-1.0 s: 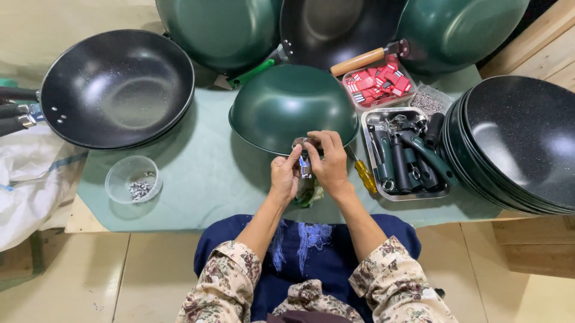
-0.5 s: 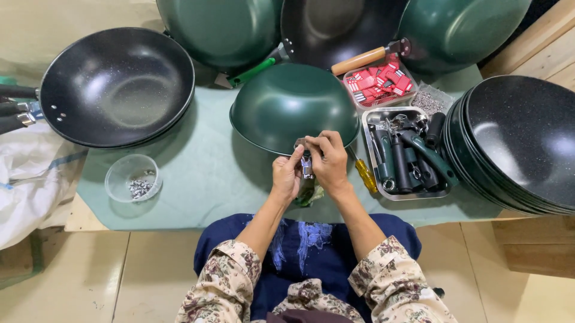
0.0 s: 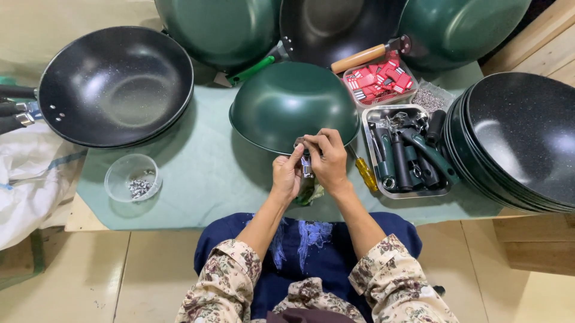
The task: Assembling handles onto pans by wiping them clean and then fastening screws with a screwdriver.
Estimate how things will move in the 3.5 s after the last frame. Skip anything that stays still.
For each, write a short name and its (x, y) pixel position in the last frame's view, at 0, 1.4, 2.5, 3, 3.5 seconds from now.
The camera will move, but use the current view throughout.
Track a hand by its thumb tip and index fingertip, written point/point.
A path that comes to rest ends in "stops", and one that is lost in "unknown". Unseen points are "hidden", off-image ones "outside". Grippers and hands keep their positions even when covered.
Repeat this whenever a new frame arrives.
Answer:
right hand: (307, 139)/(307, 137) (350, 186)/(355, 180) (342, 171)/(342, 169) (316, 149)/(319, 139) (309, 154)/(311, 143)

